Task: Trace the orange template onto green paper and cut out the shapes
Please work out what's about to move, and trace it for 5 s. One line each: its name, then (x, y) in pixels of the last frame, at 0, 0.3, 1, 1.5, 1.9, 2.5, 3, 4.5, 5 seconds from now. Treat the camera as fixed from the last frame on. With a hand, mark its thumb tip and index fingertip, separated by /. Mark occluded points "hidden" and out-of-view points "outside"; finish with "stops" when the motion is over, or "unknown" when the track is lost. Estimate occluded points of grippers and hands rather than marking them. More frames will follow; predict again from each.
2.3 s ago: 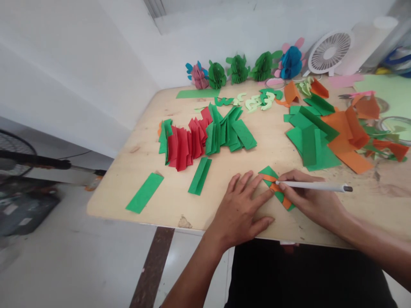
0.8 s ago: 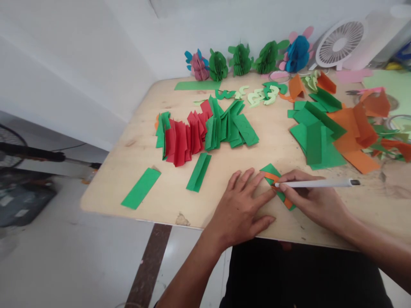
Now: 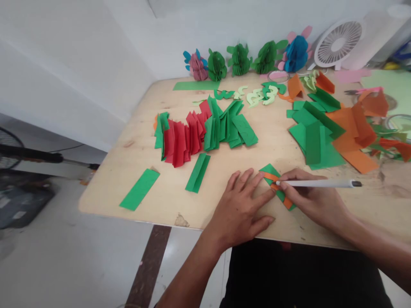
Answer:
white pen: (319, 184) (319, 183) (318, 182) (334, 183) (331, 220) (330, 230) (330, 229) (326, 197) (327, 199)
left hand: (273, 220)/(277, 191) (273, 220)/(277, 191) (273, 220)/(277, 191) (274, 221)/(275, 193) (275, 222)/(275, 194) (288, 235)/(284, 203) (288, 237)/(287, 204) unknown
right hand: (282, 184)/(278, 187) (282, 182)/(279, 186) (281, 181)/(278, 183) (288, 181)/(286, 184) (299, 207)/(283, 196) (298, 210)/(285, 200) (298, 209)/(286, 199) (288, 194)/(284, 195) (289, 196)/(286, 197)

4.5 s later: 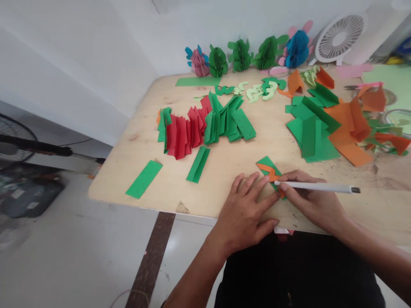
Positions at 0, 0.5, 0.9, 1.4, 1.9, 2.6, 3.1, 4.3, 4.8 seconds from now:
white pen: (317, 187) (318, 188) (321, 189) (323, 190) (326, 190) (328, 191) stops
right hand: (281, 184)/(278, 186) (282, 185)/(280, 187) (285, 185)/(282, 186) (286, 185)/(284, 186) (289, 186)/(287, 186) (291, 186)/(288, 187) (292, 187)/(290, 189) (289, 191)/(288, 194) (289, 192)/(286, 196)

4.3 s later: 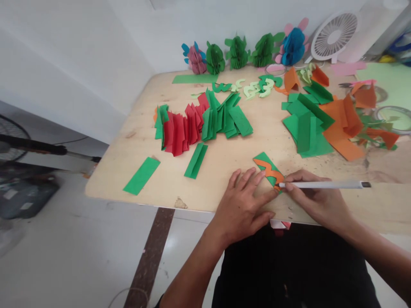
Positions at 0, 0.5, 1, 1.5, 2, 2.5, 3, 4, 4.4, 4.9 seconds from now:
white pen: (324, 185) (321, 185) (322, 185) (324, 183) (327, 182) (321, 181) (321, 182) (310, 187) (308, 188) (311, 195)
orange paper template: (272, 174) (273, 173) (272, 174) (272, 174) (272, 173) (273, 174) (272, 174) (275, 175) (274, 176) (287, 177)
folded green paper strip: (270, 172) (270, 172) (270, 172) (270, 172) (271, 172) (271, 173) (271, 173) (276, 176) (275, 176) (282, 183)
right hand: (285, 185)/(283, 188) (284, 186)/(282, 190) (285, 184)/(282, 187) (285, 181)/(284, 183) (289, 179)/(287, 181) (288, 179)/(286, 183) (286, 181)/(285, 185) (294, 175)/(284, 166) (294, 177)/(286, 168) (296, 180)/(290, 174)

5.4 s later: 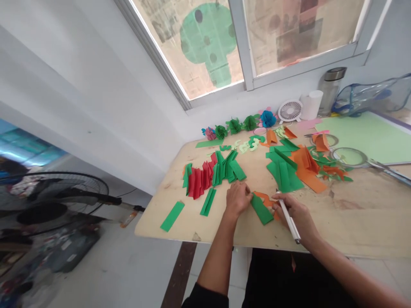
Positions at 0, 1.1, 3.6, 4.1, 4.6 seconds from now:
white pen: (288, 218) (290, 216) hidden (354, 210) (354, 200)
orange paper template: (268, 202) (270, 197) (260, 170) stops
folded green paper strip: (261, 209) (250, 205) (257, 210) (256, 207) (256, 207)
left hand: (251, 195)/(250, 194) (236, 198)/(235, 199) (247, 197)/(249, 198) (244, 195)/(243, 195) (244, 195)/(244, 195)

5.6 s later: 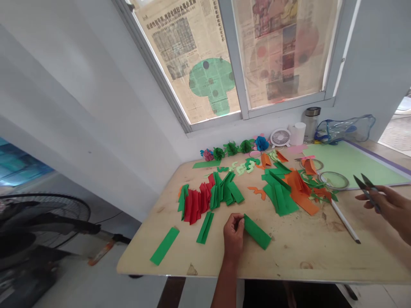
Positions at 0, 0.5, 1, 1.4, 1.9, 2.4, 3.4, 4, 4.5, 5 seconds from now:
folded green paper strip: (257, 232) (257, 231) (264, 223) (268, 217) (268, 218) (265, 219) (248, 220) (243, 222) (248, 220) (250, 219)
blue-handled scissors: (370, 192) (290, 213) (272, 210) (282, 207) (283, 207) (281, 210) (284, 229) (272, 249) (274, 243) (275, 240)
left hand: (244, 219)/(244, 219) (244, 219)/(244, 219) (251, 209)/(247, 204) (261, 214)/(253, 206) (263, 223)/(266, 232) (264, 224)/(264, 232) (251, 221)/(252, 224) (246, 222)/(247, 219) (252, 219)/(254, 218) (254, 218)/(255, 218)
right hand: (367, 191)/(360, 196) (284, 218)/(289, 228) (265, 218)/(267, 220) (271, 211)/(280, 221) (272, 214)/(277, 223) (270, 216)/(274, 224) (283, 215)/(274, 226) (271, 236)/(266, 243) (274, 233)/(273, 245) (275, 232)/(274, 244)

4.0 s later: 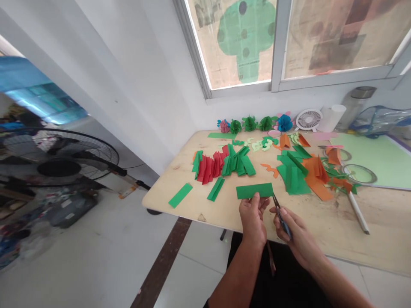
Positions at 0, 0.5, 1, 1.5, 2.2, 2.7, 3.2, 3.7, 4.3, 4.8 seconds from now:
left hand: (258, 191)/(257, 190) (265, 190)/(265, 190) (267, 189)/(266, 190) (267, 190)/(267, 191) (266, 189)/(266, 191) (264, 190)/(265, 190) (271, 190)/(271, 192) (275, 190)/(276, 194) stops
right hand: (279, 208)/(272, 213) (283, 206)/(278, 215) (285, 206)/(280, 215) (284, 206)/(280, 216) (283, 206)/(281, 218) (283, 207)/(279, 215) (282, 208)/(281, 221) (283, 206)/(279, 214) stops

